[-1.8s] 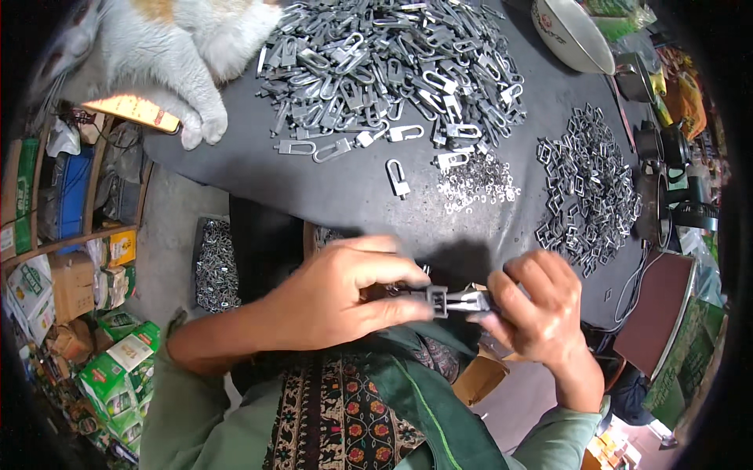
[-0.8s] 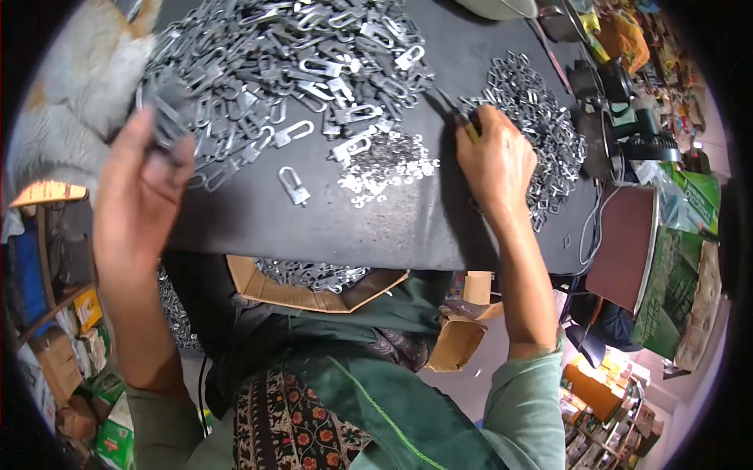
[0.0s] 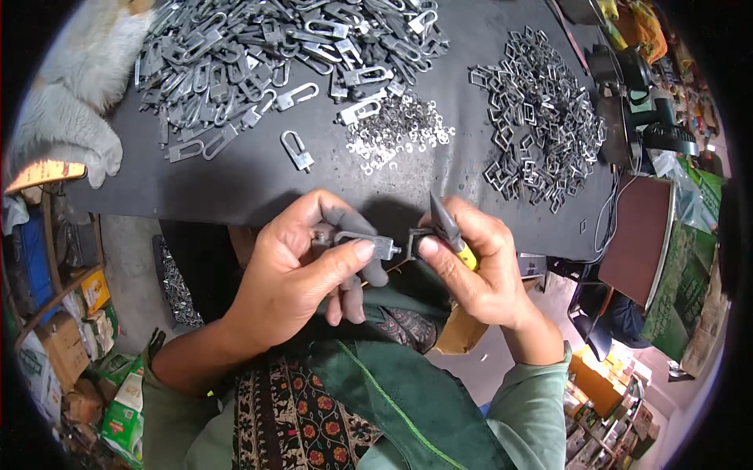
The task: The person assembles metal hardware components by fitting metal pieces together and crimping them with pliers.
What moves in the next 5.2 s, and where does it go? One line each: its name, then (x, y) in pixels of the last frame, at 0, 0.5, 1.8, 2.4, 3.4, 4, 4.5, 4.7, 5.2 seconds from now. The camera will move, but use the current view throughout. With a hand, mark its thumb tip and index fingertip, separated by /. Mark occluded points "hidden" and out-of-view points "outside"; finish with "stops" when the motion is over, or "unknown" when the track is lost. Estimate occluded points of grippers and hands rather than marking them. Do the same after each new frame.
yellow-handled needle-nose pliers: (452, 233) (448, 252) (449, 163) (437, 232) (511, 116) (464, 220) (431, 245) (451, 185) (442, 182)
slotted metal hasp plate: (367, 244) (373, 264) (348, 257) (359, 245) hidden hidden hidden hidden hidden
square metal ring: (419, 243) (415, 257) (373, 257) (386, 246) hidden hidden hidden hidden hidden
slotted metal hasp plate: hidden hidden hidden hidden (351, 278) (388, 244) (391, 262) (349, 258) (351, 272)
square metal ring: hidden hidden hidden hidden hidden (422, 226) (410, 258) (377, 251) (375, 276)
left hand: (366, 242)/(362, 237) (378, 265)/(389, 270) (354, 263)/(362, 241) (365, 251)/(377, 239) (350, 283)/(362, 275) (389, 254)/(395, 243) (384, 258)/(398, 236) (349, 269)/(371, 255) (352, 284)/(361, 269)
right hand: (415, 244)/(431, 241) (415, 257)/(431, 254) (462, 182)/(480, 155) (446, 242)/(464, 208) (502, 119)/(524, 133) (427, 233)/(438, 233) (407, 266)/(414, 269) (436, 210)/(465, 185) (444, 202)/(465, 187)

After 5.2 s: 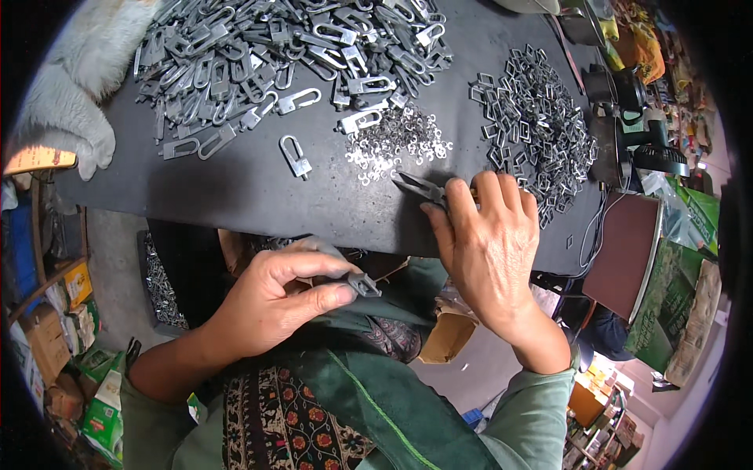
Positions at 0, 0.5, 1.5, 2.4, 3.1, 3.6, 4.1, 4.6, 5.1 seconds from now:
yellow-handled needle-nose pliers: (437, 194) (440, 175) (435, 248) (431, 245) (419, 271) (507, 136) (453, 239) (441, 250) (451, 204)
slotted metal hasp plate: (342, 281) (342, 283) (360, 252) (359, 251) hidden hidden hidden hidden hidden
square metal ring: (367, 286) (367, 288) (385, 254) (386, 255) hidden hidden hidden hidden hidden
slotted metal hasp plate: hidden hidden hidden hidden hidden (166, 128) (367, 249) (389, 271) (354, 284)
square metal ring: hidden hidden hidden hidden hidden hidden (414, 242) (408, 265) (380, 290)
left hand: (344, 293)/(353, 278) (348, 302)/(352, 281) (373, 258)/(378, 251) (371, 264)/(383, 255) (213, 51)/(234, 25) (152, 121)/(171, 99) (373, 259)/(383, 249) (384, 270)/(385, 252) (365, 292)/(374, 279)
right hand: (437, 214)/(459, 200) (446, 193)/(465, 177) (434, 264)/(456, 232) (433, 256)/(449, 214) (428, 286)/(445, 267) (501, 143)/(521, 156) (423, 249)/(433, 250) (407, 273)/(414, 274) (454, 223)/(474, 204)

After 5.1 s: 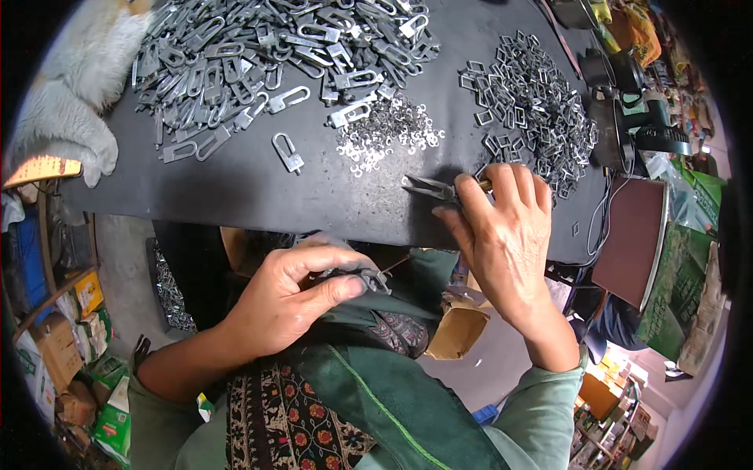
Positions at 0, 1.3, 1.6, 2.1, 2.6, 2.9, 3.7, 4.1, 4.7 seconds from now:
yellow-handled needle-nose pliers: (446, 193) (408, 269) (501, 158) (486, 153) (448, 226) (424, 220) (419, 166) (420, 170) (419, 203)
square metal ring: (376, 281) (361, 276) hidden hidden hidden hidden hidden hidden hidden
slotted metal hasp plate: hidden hidden (301, 261) (350, 264) (383, 248) (387, 253) (331, 287) (333, 270) (338, 247)
square metal ring: hidden hidden hidden hidden (413, 234) (401, 244) (356, 287) (356, 269) (363, 248)
left hand: (361, 283)/(370, 271) (342, 281)/(354, 275) (295, 265)/(307, 235) (354, 268)/(364, 266) (386, 249)/(395, 251) (373, 254)/(372, 245) (342, 300)/(345, 278) (339, 283)/(340, 260) (352, 260)/(359, 247)
right hand: (450, 212)/(468, 191) (416, 285)/(439, 259) (505, 172)/(514, 167) (484, 163)/(500, 161) (411, 234)/(425, 236) (393, 240)/(401, 248) (436, 179)/(439, 147) (439, 185)/(445, 156) unknown

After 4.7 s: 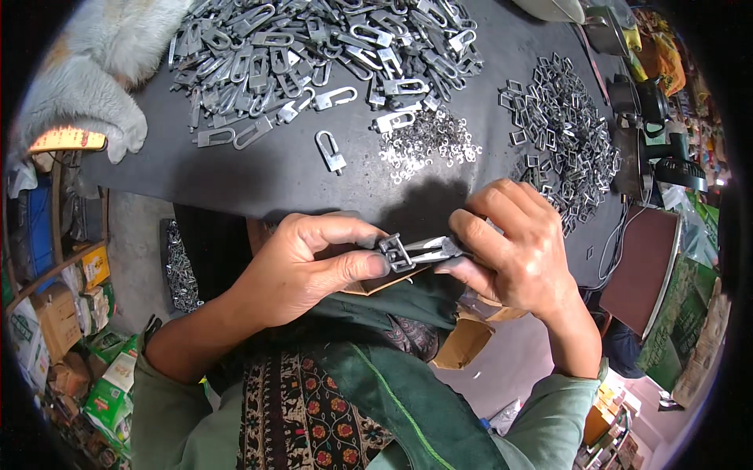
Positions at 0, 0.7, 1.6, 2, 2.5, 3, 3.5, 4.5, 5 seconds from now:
yellow-handled needle-nose pliers: (453, 215) (447, 262) (442, 260) (445, 266) (433, 270) (530, 180) (521, 147) (492, 198) (483, 255)
slotted metal hasp plate: (372, 249) (374, 265) (369, 261) (376, 263) (370, 255) hidden hidden hidden hidden
square metal ring: (397, 253) (401, 270) (393, 268) (399, 268) (390, 259) hidden hidden hidden hidden
slotted metal hasp plate: hidden hidden hidden hidden hidden hidden (258, 110) (232, 66) (424, 259)
left hand: (385, 264)/(391, 251) (385, 282)/(391, 267) (377, 272)/(389, 261) (376, 272)/(382, 262) (283, 90)/(285, 44) (285, 101)/(300, 70) (273, 104)/(253, 87) (208, 50)/(246, 36) (413, 271)/(422, 248)

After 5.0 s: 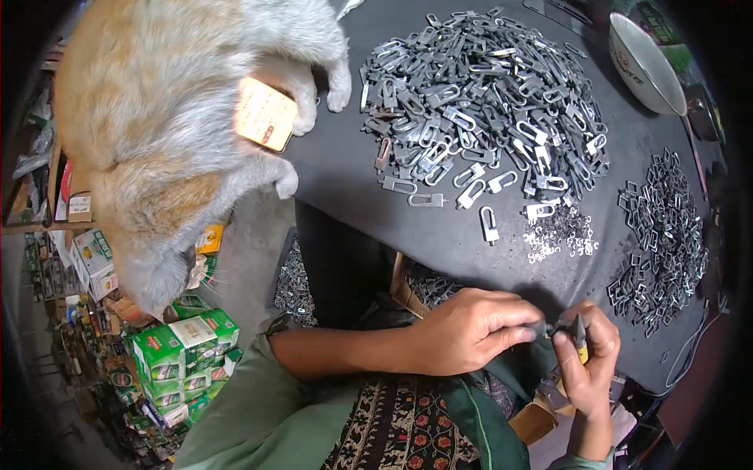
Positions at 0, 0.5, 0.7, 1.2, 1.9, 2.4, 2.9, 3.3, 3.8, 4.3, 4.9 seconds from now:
yellow-handled needle-nose pliers: (579, 336) (556, 333) (564, 318) (581, 272) (581, 272) (551, 328) (523, 358) (643, 255) (597, 298) (561, 338) (566, 310)
slotted metal hasp plate: (535, 329) (518, 334) (499, 330) (484, 331) (495, 320) (500, 315) (463, 339) hidden hidden hidden hidden
square metal ring: (558, 330) (535, 337) (520, 330) (503, 339) (513, 326) (517, 325) (478, 349) hidden hidden hidden hidden
slotted metal hasp plate: hidden hidden hidden hidden hidden hidden hidden (458, 331) (512, 318) (516, 329) (493, 338)
square metal ring: hidden hidden hidden hidden hidden hidden hidden hidden (582, 290) (543, 331) (514, 341)
left hand: (525, 337)/(537, 321) (498, 343)/(514, 325) (496, 340)/(516, 322) (487, 345)/(495, 336) (500, 332)/(503, 317) (506, 330)/(513, 319) (459, 355)/(472, 346) (455, 336)/(472, 322) (510, 315)/(515, 297) (520, 331)/(523, 331) (492, 347)/(508, 339)
right hand: (555, 335)/(565, 331) (531, 341)/(529, 339) (543, 338)/(567, 309) (576, 290)/(596, 284) (582, 290)/(602, 285) (547, 343)/(570, 316) (523, 373)/(547, 359) (639, 264)/(650, 272) (591, 305)/(606, 301) (541, 334)/(550, 332) (553, 318)/(576, 310)

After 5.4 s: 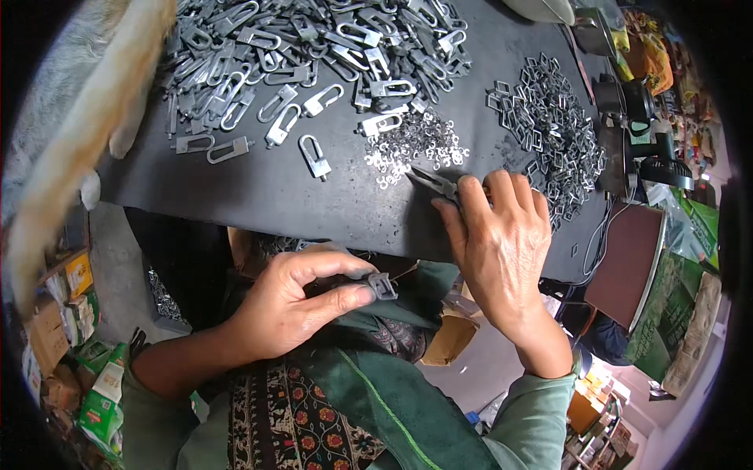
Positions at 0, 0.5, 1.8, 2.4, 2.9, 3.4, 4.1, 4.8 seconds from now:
yellow-handled needle-nose pliers: (447, 188) (449, 189) (467, 196) (464, 250) (454, 262) (523, 220) (559, 163) (453, 270)
slotted metal hasp plate: (356, 283) (363, 282) (367, 294) (383, 255) (383, 259) hidden hidden hidden
square metal ring: (382, 287) (390, 283) (391, 297) (408, 258) (409, 261) hidden hidden hidden
slotted metal hasp plate: hidden hidden hidden hidden hidden (296, 270) (373, 285) (397, 270)
left hand: (367, 296)/(375, 276) (375, 294)/(377, 275) (381, 306)/(382, 288) (390, 265)/(401, 255) (394, 267)/(397, 254) (307, 270)/(318, 237) (370, 294)/(387, 285) (400, 278)/(405, 272)
right hand: (447, 209)/(470, 200) (452, 208)/(477, 199) (471, 213)/(487, 194) (472, 269)/(491, 234) (460, 283)/(481, 253) (517, 233)/(529, 226) (540, 175)/(548, 184) (429, 284)/(443, 274)

